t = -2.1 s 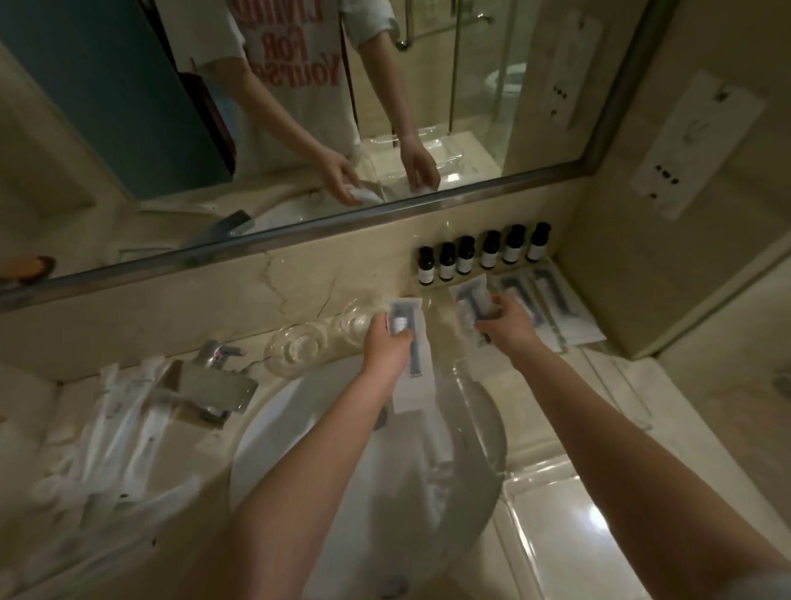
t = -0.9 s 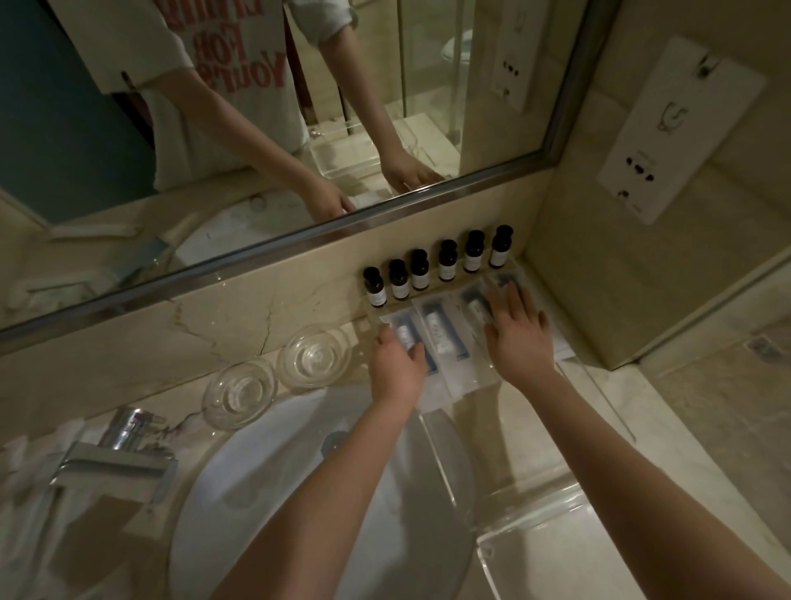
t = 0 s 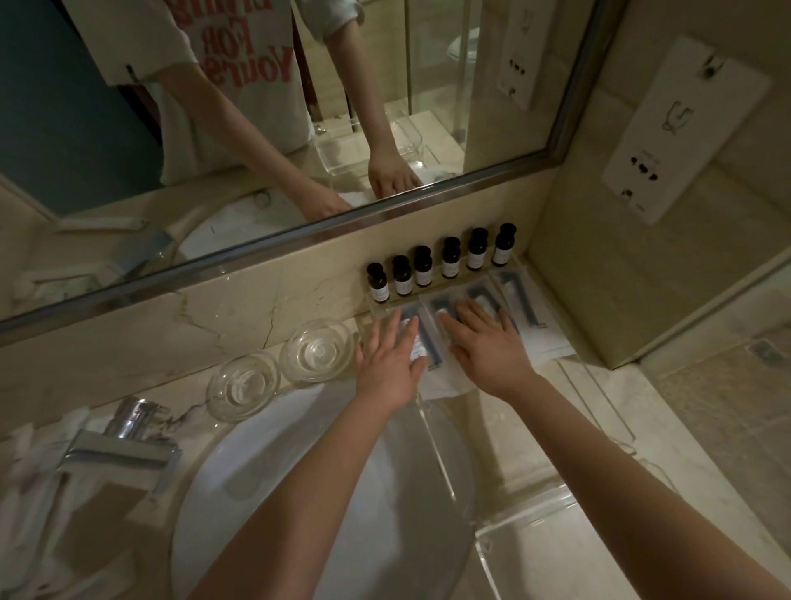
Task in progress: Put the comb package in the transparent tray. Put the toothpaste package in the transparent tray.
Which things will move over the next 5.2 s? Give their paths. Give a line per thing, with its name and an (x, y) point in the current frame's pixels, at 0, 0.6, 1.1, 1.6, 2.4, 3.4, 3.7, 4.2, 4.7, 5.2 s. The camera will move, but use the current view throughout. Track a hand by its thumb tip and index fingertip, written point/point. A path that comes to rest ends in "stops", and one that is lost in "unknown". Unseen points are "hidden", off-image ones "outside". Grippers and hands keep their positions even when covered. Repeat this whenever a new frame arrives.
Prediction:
long white toiletry packet: outside outside outside outside outside outside (85, 559) (348, 489) (504, 440) (503, 415)
long white toiletry packet: outside outside outside outside outside outside outside (255, 558) (384, 468) (389, 434)
left hand: (423, 351)/(412, 313) (443, 364)/(426, 318) (434, 363)/(419, 317) (326, 451)/(311, 402) outside outside outside (254, 575)/outside (374, 486)/(363, 501) (377, 455)/(371, 465)
right hand: (452, 342)/(442, 307) (521, 318)/(508, 283) (503, 321)/(499, 286) (379, 442)/(382, 397) outside outside outside (392, 539)/(398, 575) (546, 461)/(549, 461) (532, 413)/(525, 388)

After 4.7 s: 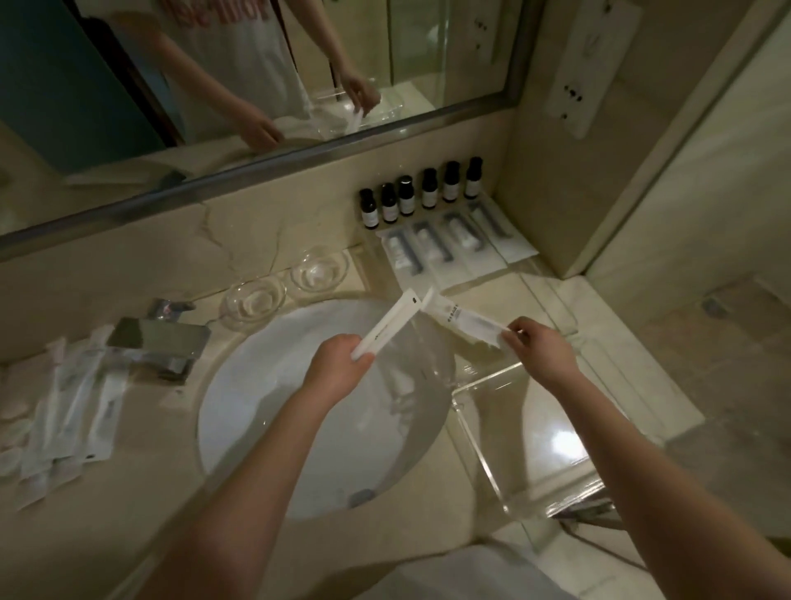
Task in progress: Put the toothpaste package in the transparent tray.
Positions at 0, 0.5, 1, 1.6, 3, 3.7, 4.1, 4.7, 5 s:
long white toiletry packet: (473, 324) (473, 317) (472, 308) (469, 297) stops
long white toiletry packet: (377, 336) (381, 316) (380, 318) (401, 315) (471, 325) (473, 318) (477, 312) stops
left hand: (369, 352)/(360, 362) (370, 336)/(366, 344) (370, 335)/(363, 345) (392, 324)/(385, 331) (432, 334)/(427, 321) (430, 335)/(420, 326) (387, 340)/(379, 327) (162, 521)/(154, 497) outside
right hand: (505, 332)/(508, 335) (497, 310)/(491, 293) (482, 306)/(473, 294) (463, 296)/(461, 293) (509, 313)/(524, 288) (487, 322)/(489, 315) (448, 339)/(449, 310) (235, 489)/(227, 446) (161, 564)/(156, 530)

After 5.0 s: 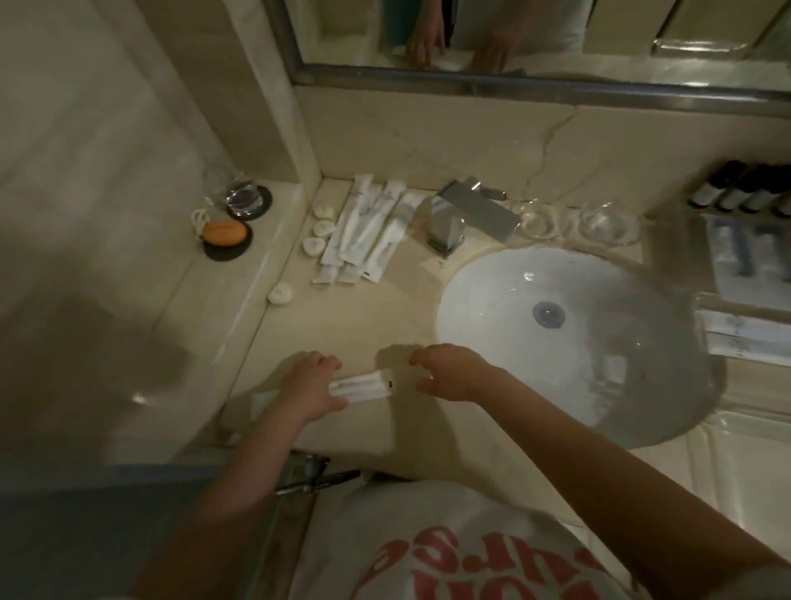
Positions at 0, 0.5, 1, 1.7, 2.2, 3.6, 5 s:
long white toiletry packet: (324, 393) (328, 344) (330, 310) (365, 283) (480, 297) (661, 317) (674, 312)
long white toiletry packet: (392, 238) (392, 238) (393, 236) (426, 235) (552, 296) (784, 382) outside
left hand: (347, 400)/(337, 369) (315, 325)/(314, 324) (319, 278)/(315, 286) (354, 260)/(355, 268) (508, 309)/(487, 291) (724, 343)/(704, 335) (766, 286)/(777, 303)
right hand: (417, 380)/(410, 355) (388, 299)/(391, 281) (392, 267)/(371, 247) (426, 232)/(423, 223) (580, 255)/(573, 251) outside/(778, 371) outside

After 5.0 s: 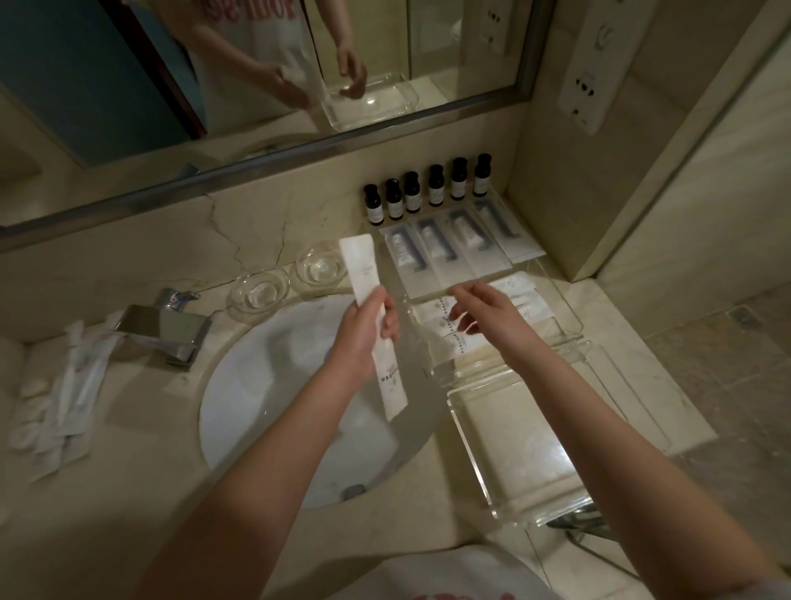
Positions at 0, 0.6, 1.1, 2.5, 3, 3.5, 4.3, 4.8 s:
long white toiletry packet: (374, 328) (379, 318) (480, 317) (491, 345) (508, 338) stops
long white toiletry packet: (89, 377) (89, 377) (89, 377) (89, 377) (89, 377) (89, 377) (89, 377) (115, 369)
left hand: (387, 292)/(391, 307) (392, 310)/(399, 328) (457, 354)/(455, 345) (452, 355)/(442, 349) (327, 366)/(318, 354) (118, 458)/(105, 449) (37, 429)/(36, 422) (55, 399)/(39, 400)
right hand: (453, 291)/(445, 297) (426, 370)/(422, 368) (510, 286)/(516, 289) (504, 336)/(511, 322) (394, 358)/(397, 336) (184, 431)/(186, 408) (91, 408)/(63, 393) (113, 385)/(115, 350)

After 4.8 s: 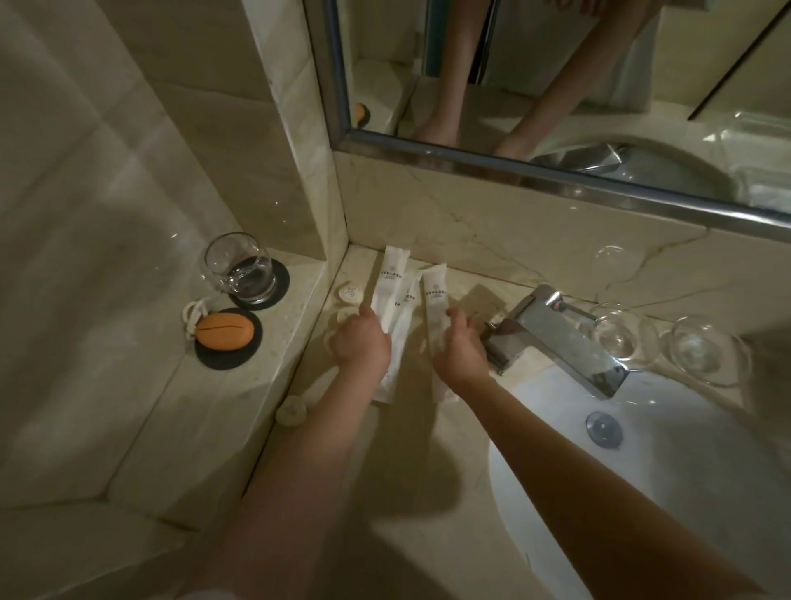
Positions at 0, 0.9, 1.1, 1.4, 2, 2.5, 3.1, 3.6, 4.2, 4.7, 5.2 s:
long white toiletry packet: (439, 332) (518, 407) (589, 457) (720, 530) outside outside outside outside stops
long white toiletry packet: (383, 303) (435, 373) (498, 407) (622, 465) outside outside outside outside outside outside outside
left hand: (382, 331)/(363, 318) (454, 418)/(448, 421) (522, 468)/(511, 467) (659, 545)/(651, 545) outside outside outside outside outside outside outside
right hand: (437, 350)/(448, 313) (532, 445)/(528, 442) (617, 491)/(616, 519) (764, 585)/(748, 598) outside outside outside outside outside outside outside

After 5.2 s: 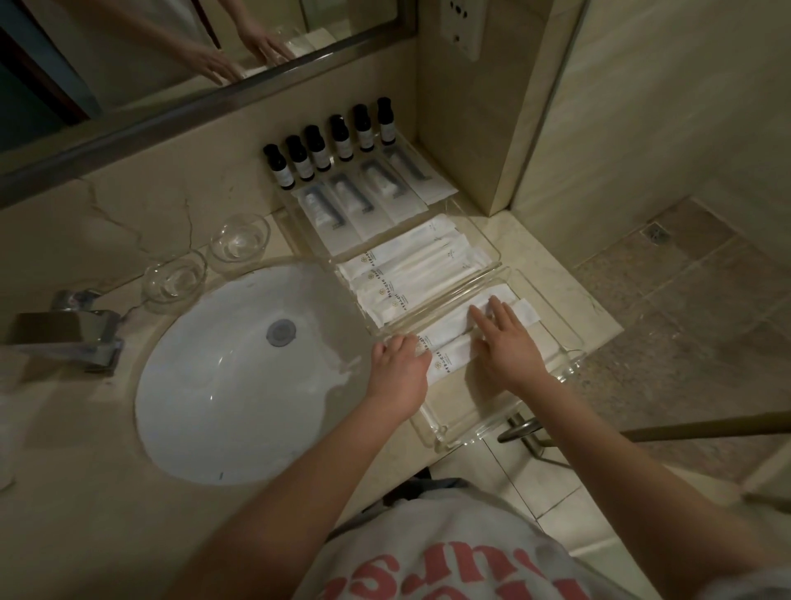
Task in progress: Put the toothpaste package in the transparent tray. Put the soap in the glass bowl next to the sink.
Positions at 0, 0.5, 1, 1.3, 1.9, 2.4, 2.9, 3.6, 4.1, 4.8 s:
long white toiletry packet: outside outside outside outside outside outside (44, 405) (87, 413) (270, 377) (489, 342)
long white toiletry packet: outside outside outside outside outside outside outside outside (170, 369) (345, 322)
left hand: (416, 408)/(421, 383) (416, 368)/(424, 350) (298, 366)/(294, 343) (152, 434)/(144, 406) outside outside outside outside (183, 415)/(158, 449) (349, 358)/(342, 376)
right hand: (477, 337)/(475, 304) (475, 340)/(473, 303) (371, 352)/(368, 317) (240, 397)/(236, 361) (21, 465)/(17, 430) outside (16, 409)/(27, 396) (57, 409)/(73, 424) (246, 366)/(253, 378) (457, 357)/(456, 354)

